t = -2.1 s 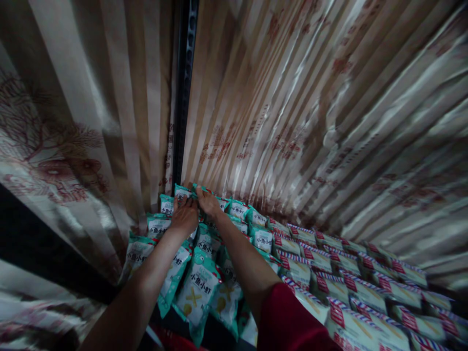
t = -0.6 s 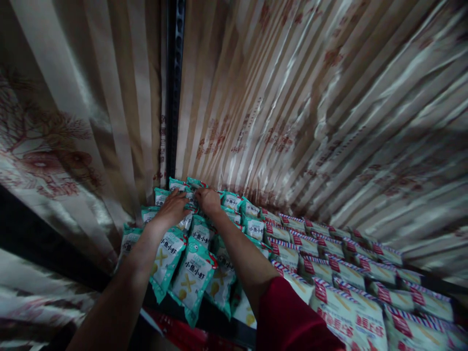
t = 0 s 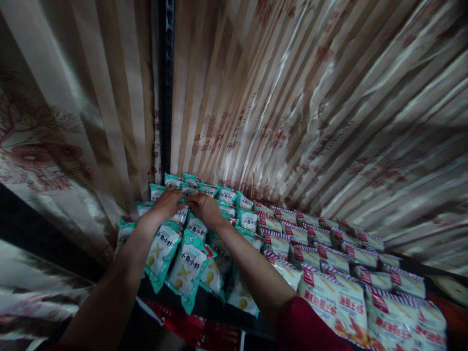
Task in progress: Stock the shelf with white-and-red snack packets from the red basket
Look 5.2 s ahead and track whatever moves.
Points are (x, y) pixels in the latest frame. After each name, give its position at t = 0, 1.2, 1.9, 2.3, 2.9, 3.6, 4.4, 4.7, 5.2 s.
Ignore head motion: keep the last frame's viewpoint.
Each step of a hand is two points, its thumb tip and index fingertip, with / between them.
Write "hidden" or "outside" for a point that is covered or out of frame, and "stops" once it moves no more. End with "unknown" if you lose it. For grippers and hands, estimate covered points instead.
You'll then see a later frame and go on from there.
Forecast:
left hand: (183, 205)/(185, 199) (182, 206)/(185, 200) (189, 208)/(193, 206) (196, 217)/(202, 218) (194, 213)/(198, 218) (194, 212)/(197, 218) (226, 233)/(223, 216) (222, 228)/(220, 212) (221, 229)/(216, 209)
right hand: (191, 202)/(187, 203) (163, 247)/(173, 228) (192, 225)/(193, 216) (211, 227)/(211, 223) (205, 252)/(207, 238) (182, 301)/(187, 262) (190, 289)/(187, 261) (204, 295)/(198, 265) (216, 207)/(214, 210)

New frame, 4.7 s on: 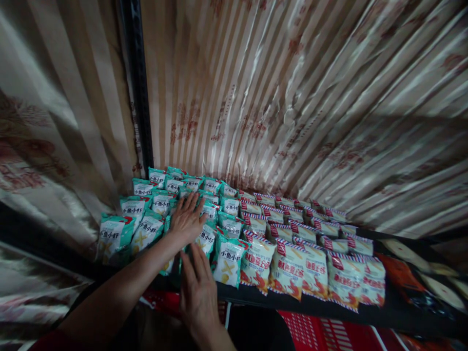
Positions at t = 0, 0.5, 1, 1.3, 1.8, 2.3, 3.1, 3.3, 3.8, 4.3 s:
left hand: (205, 213)/(203, 199) (204, 215)/(200, 197) (202, 214)/(196, 194) (204, 213)/(196, 195) (204, 213)/(197, 198) (203, 213)/(197, 198) (214, 224)/(212, 216) (216, 237)/(221, 224) (215, 237)/(217, 222) (212, 240)/(216, 226)
right hand: (188, 271)/(182, 246) (199, 195)/(198, 198) (196, 193)/(195, 202) (197, 192)/(199, 199) (194, 186)/(193, 191) (205, 189)/(202, 189) (213, 204)/(212, 204) (212, 204)/(211, 204) (215, 204)/(212, 201) (235, 259)/(228, 243)

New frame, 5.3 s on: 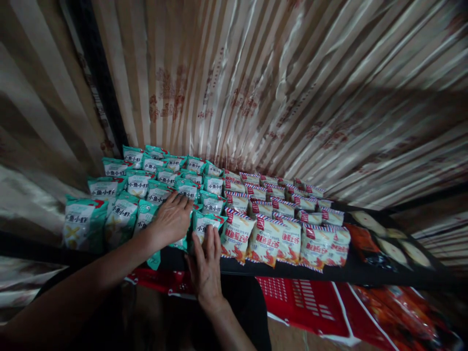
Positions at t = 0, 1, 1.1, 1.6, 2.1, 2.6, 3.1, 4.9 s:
teal-and-white snack packet: (207, 234) (214, 241) (214, 241) (208, 240) (206, 240) stops
left hand: (189, 215)/(193, 201) (217, 231)/(223, 223) (216, 231)/(221, 224) (218, 229)/(220, 214) (221, 228)/(218, 210) (218, 216)/(217, 199) (196, 174)/(200, 177) unknown
right hand: (195, 253)/(194, 234) (227, 246)/(220, 236) (228, 231)/(222, 218) (213, 194)/(212, 197) (209, 189)/(209, 193) (201, 175)/(201, 171) (209, 177)/(210, 178) (198, 161)/(196, 167)

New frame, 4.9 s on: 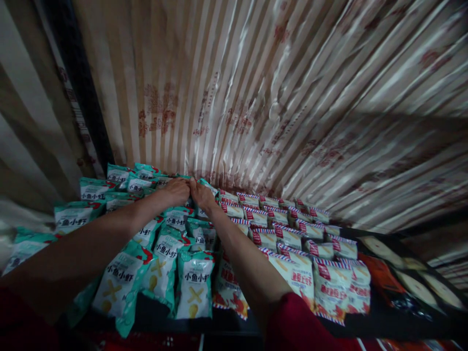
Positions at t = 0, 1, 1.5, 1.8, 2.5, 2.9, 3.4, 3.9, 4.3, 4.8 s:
teal-and-white snack packet: (195, 285) (195, 285) (195, 285) (195, 285) (195, 285) (195, 285) (193, 276) (196, 281) (196, 272) (196, 272)
teal-and-white snack packet: (118, 283) (118, 283) (118, 283) (118, 283) (118, 283) (118, 283) (118, 283) (122, 274) (130, 261) (126, 264)
right hand: (190, 181)/(188, 187) (210, 188)/(211, 189) (222, 181)/(216, 193) (249, 193)/(235, 198) (257, 213)/(240, 212) (270, 238)/(255, 228) (247, 317)/(251, 286) (191, 332)/(186, 301) (174, 305)/(172, 275) (168, 308)/(171, 277)

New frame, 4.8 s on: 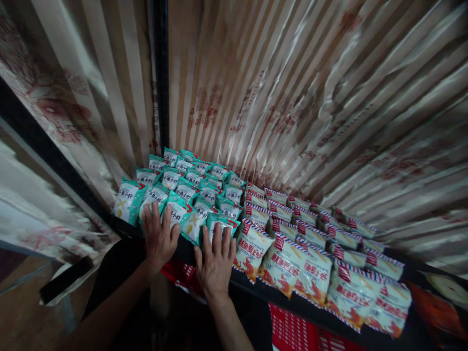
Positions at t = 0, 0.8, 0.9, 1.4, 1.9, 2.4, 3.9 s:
teal-and-white snack packet: (175, 214) (175, 216) (175, 217) (177, 216) (175, 216) (181, 218) (185, 224)
left hand: (175, 224)/(170, 204) (172, 213)/(162, 196) (173, 213)/(163, 197) (175, 213)/(165, 195) (171, 215)/(164, 197) (186, 232)/(183, 214) (285, 265)/(288, 244)
right hand: (198, 248)/(203, 228) (191, 238)/(198, 219) (192, 238)/(198, 219) (192, 237)/(199, 217) (194, 238)/(200, 219) (220, 254)/(228, 234) (284, 227)/(278, 213)

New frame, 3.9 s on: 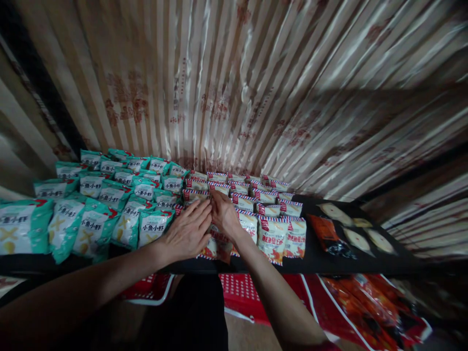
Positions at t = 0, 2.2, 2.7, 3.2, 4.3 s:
left hand: (212, 234)/(215, 214) (190, 186)/(195, 191) (191, 182)/(194, 182) (191, 182)/(192, 181) (190, 178)/(193, 180)
right hand: (213, 200)/(209, 189) (200, 179)/(204, 191) stops

